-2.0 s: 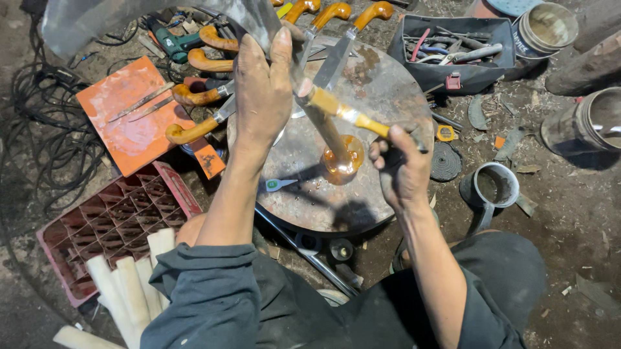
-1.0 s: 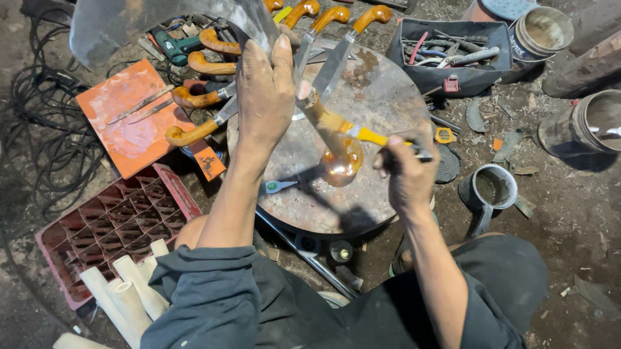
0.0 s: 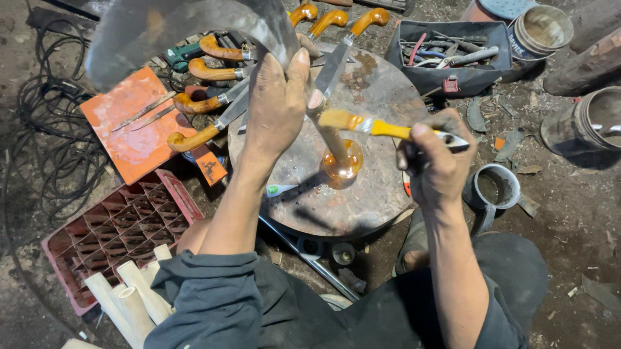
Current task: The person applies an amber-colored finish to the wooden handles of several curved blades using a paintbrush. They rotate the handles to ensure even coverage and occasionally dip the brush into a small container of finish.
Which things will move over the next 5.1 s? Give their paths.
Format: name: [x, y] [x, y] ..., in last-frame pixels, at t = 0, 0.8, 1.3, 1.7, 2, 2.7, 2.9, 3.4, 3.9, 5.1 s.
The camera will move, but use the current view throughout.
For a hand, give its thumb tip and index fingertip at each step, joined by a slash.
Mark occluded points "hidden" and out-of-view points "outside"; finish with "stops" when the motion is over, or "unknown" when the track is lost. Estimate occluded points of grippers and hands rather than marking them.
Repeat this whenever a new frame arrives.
curved sickle with long wooden handle: [301, 74] [288, 76] [288, 81] [277, 82] [275, 81] [282, 82] [288, 81] [291, 82] [290, 83] [304, 87]
yellow-handled paintbrush: [388, 129] [363, 154] [360, 157] [369, 145] [365, 161] [359, 151] [363, 141] [360, 141] [365, 139] [384, 133]
left hand: [302, 54]/[306, 60] [290, 45]/[276, 49] [296, 52]/[283, 61] [278, 52]/[262, 45] [273, 55]/[260, 47] [282, 55]/[271, 45] [292, 53]/[278, 51] [295, 56]/[280, 44] [296, 55]/[282, 45] [320, 69]/[297, 51]
right hand: [419, 124]/[423, 131] [371, 149]/[376, 149] [368, 155]/[369, 156] [393, 146]/[390, 149] [375, 157]/[377, 158] [373, 150]/[373, 151] [383, 143]/[384, 144] [384, 143]/[384, 143] [388, 138]/[389, 141] [417, 127]/[421, 134]

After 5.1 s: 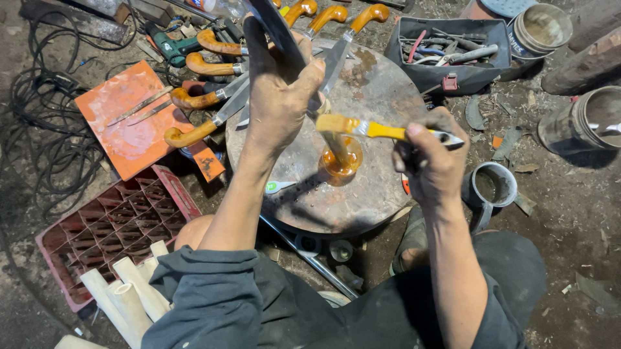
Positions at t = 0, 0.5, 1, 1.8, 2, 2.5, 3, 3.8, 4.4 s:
curved sickle with long wooden handle: [305, 83] [301, 84] [285, 81] [286, 81] [288, 80] [297, 82] [298, 82] [281, 81] [285, 83]
yellow-handled paintbrush: [384, 131] [387, 122] [362, 157] [366, 138] [356, 150] [380, 128] [369, 138] [365, 146] [357, 147]
left hand: [321, 65]/[298, 47] [316, 64]/[297, 46] [292, 72]/[282, 46] [293, 54]/[269, 32] [291, 62]/[275, 38] [303, 67]/[282, 30] [305, 69]/[284, 29] [273, 63]/[288, 44] [279, 63]/[302, 49]
right hand: [417, 125]/[421, 132] [414, 123]/[418, 130] [362, 154]/[369, 152] [389, 144]/[389, 147] [369, 150]/[371, 152] [407, 138]/[409, 140] [388, 150]/[393, 151] [369, 146]/[374, 145] [367, 147]/[370, 151]

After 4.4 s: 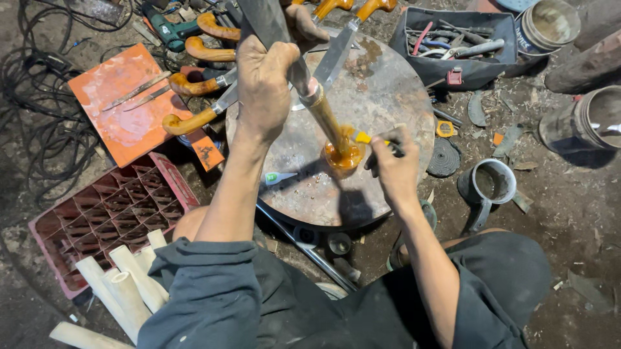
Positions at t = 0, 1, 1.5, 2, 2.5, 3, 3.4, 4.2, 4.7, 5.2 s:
curved sickle with long wooden handle: [296, 70] [309, 70] [307, 68] [304, 66] [304, 68] [307, 68] [313, 67] [310, 65] [311, 68] [303, 64]
yellow-handled paintbrush: [364, 139] [384, 126] [372, 140] [367, 142] [389, 116] [373, 128] [384, 129] [397, 132] [401, 121] [386, 141]
left hand: [290, 48]/[315, 33] [308, 52]/[331, 36] [303, 50]/[316, 43] [297, 37]/[287, 24] [302, 29]/[288, 13] [306, 29]/[290, 14] [307, 29]/[309, 29] [287, 36]/[292, 12] [313, 40]/[307, 14] [295, 19]/[289, 5]
right hand: [374, 139]/[376, 143] [405, 138]/[409, 142] [391, 148]/[395, 153] [381, 140]/[382, 145] [410, 129]/[416, 134] [397, 138]/[398, 140] [408, 138]/[411, 142] [420, 141]/[425, 141] [424, 136]/[428, 142] [410, 146]/[411, 148]

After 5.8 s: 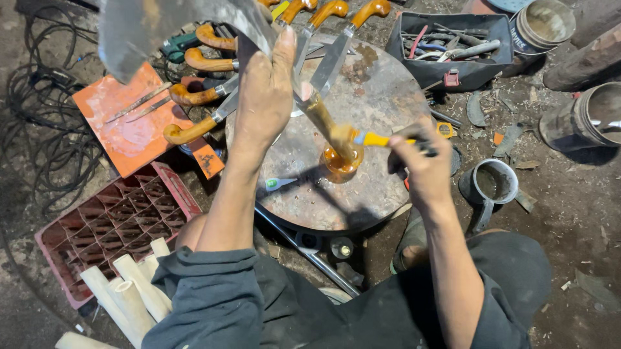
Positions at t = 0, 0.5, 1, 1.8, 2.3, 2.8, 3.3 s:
curved sickle with long wooden handle: [292, 76] [275, 75] [277, 76] [174, 67] [160, 75] [170, 73] [201, 62]
yellow-handled paintbrush: [376, 141] [374, 146] [368, 130] [392, 143] [402, 135] [400, 133] [351, 132]
left hand: [285, 29]/[289, 73] [260, 29]/[271, 58] [265, 33]/[264, 63] [109, 34]/[109, 39] [96, 40]/[81, 30] [109, 42]/[87, 35] [141, 26]/[113, 12]
right hand: [392, 139]/[394, 144] [385, 146]/[386, 149] [388, 134]/[390, 138] [402, 142]/[407, 137] [419, 135]/[418, 139] [417, 134]/[420, 133] [375, 137]/[378, 137]

